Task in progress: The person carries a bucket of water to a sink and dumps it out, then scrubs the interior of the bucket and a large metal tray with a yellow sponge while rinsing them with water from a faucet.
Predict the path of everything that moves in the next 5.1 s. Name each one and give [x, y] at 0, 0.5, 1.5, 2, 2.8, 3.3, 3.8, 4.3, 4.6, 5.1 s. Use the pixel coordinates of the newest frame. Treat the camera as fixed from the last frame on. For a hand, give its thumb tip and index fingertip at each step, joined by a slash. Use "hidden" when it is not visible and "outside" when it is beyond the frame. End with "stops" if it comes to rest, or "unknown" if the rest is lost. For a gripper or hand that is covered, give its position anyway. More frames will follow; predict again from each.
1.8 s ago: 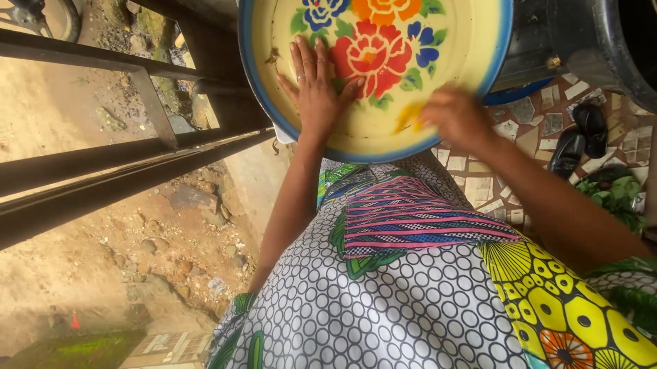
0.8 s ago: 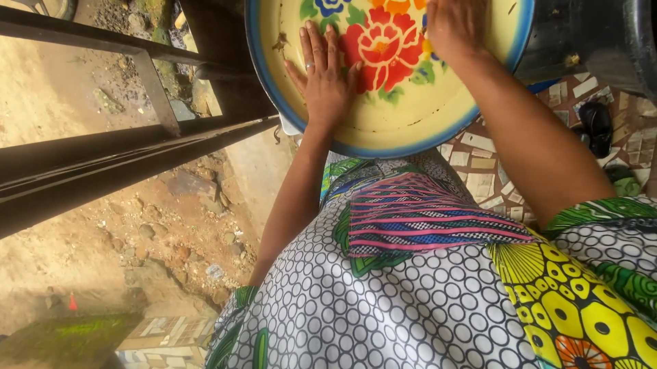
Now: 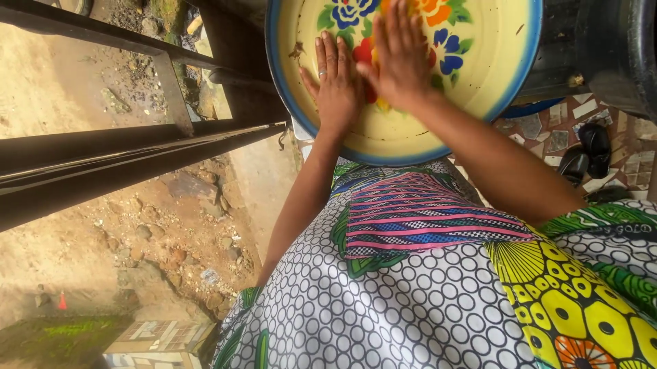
yellow mesh sponge: [383, 101] [423, 69] [427, 66] hidden hidden hidden hidden hidden hidden hidden
left hand: [363, 70]/[340, 38] [362, 69]/[338, 35] [364, 72]/[339, 38] [334, 80]/[322, 49] [302, 65]/[303, 67] [301, 68]/[304, 67] [299, 67]/[302, 66] [298, 65]/[302, 63] [298, 66]/[303, 56] [295, 63]/[298, 41]
right hand: [363, 63]/[388, 13] [427, 32]/[436, 14] [439, 29]/[441, 16] unknown

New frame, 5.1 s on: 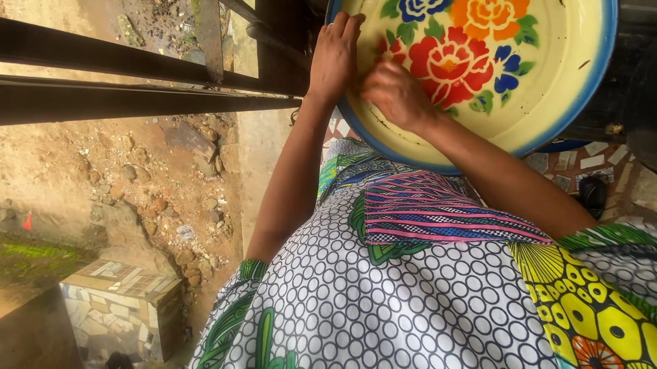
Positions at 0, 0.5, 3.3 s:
floral enamel tray with blue rim: [470, 49] [471, 45] [476, 36]
right hand: [376, 92]/[372, 97] [369, 86]/[362, 85] outside

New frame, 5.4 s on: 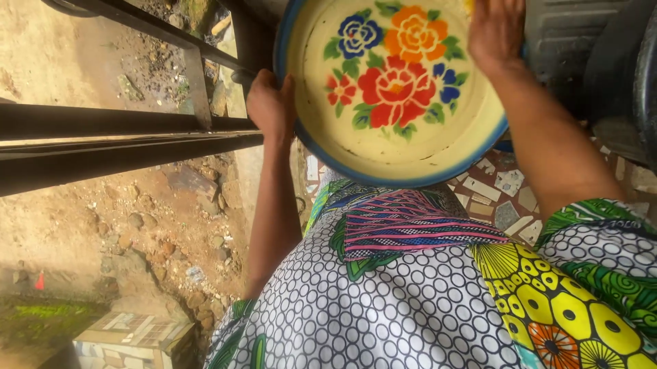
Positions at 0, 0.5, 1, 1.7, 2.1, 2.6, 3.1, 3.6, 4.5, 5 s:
floral enamel tray with blue rim: [398, 70] [386, 67] [385, 62] [414, 57] [412, 50] stops
yellow mesh sponge: hidden [433, 69] [436, 81] outside outside outside stops
left hand: [290, 73]/[276, 85] outside unknown

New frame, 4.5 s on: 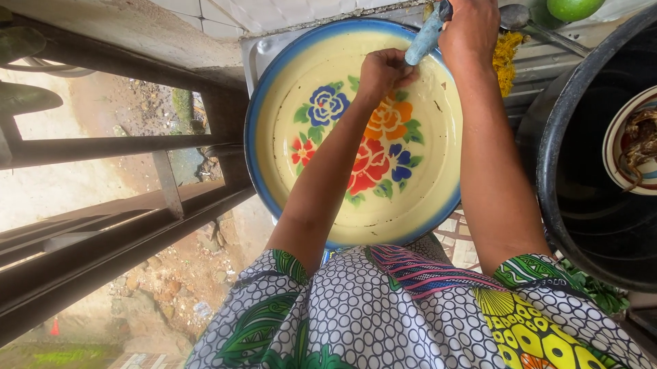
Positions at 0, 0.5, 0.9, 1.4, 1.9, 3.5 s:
left hand: [410, 66]/[412, 62] [380, 74]/[386, 61] [362, 117]/[364, 105] [361, 128]/[363, 111] [354, 110]/[365, 102] [348, 131]/[352, 122]
right hand: [450, 20]/outside [451, 77]/[451, 64] [438, 98]/[433, 98] [416, 88]/[419, 86] [374, 108]/[372, 103] [440, 20]/outside

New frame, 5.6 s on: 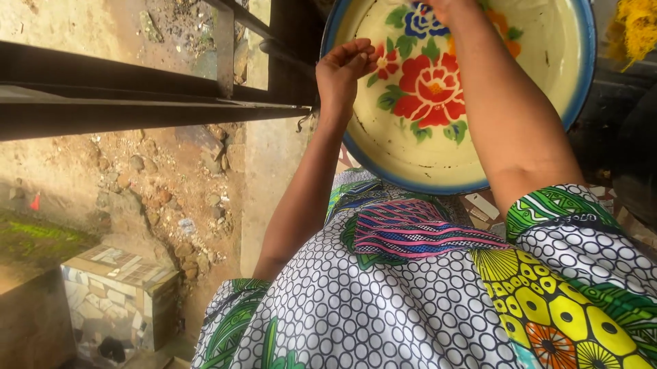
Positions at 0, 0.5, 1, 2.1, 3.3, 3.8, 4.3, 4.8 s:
left hand: [361, 53]/[365, 43] [355, 53]/[358, 46] [369, 66]/[371, 55] [428, 57]/[445, 67] outside outside [542, 93]/[534, 69] [450, 76]/[425, 30]

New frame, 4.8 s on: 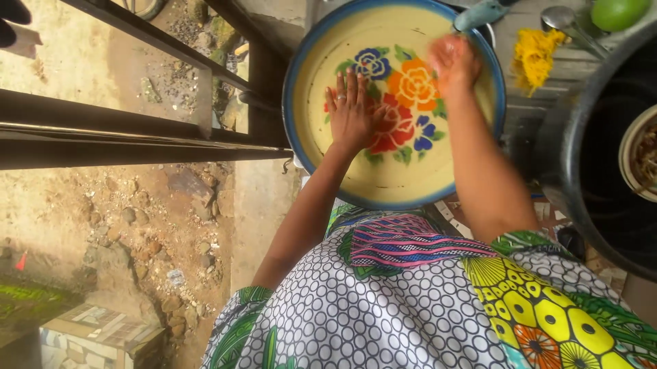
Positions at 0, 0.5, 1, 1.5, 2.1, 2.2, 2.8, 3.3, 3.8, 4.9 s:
left hand: [385, 108]/[359, 74] [408, 118]/[392, 78] [345, 95]/[336, 63] [333, 88]/[317, 56] [400, 145]/[407, 127] [395, 149]/[396, 141] [544, 273]/[549, 258] [583, 266]/[584, 260] [626, 238]/[632, 232] [561, 193]/[556, 190]
right hand: [452, 36]/[444, 41] [440, 76]/[441, 57] [480, 96]/[495, 71] [499, 102]/[501, 70] [418, 155]/[429, 125] [433, 158]/[441, 133] [536, 291]/[560, 261] [588, 281]/[591, 267] [634, 248]/[631, 241] [605, 189]/[601, 181]

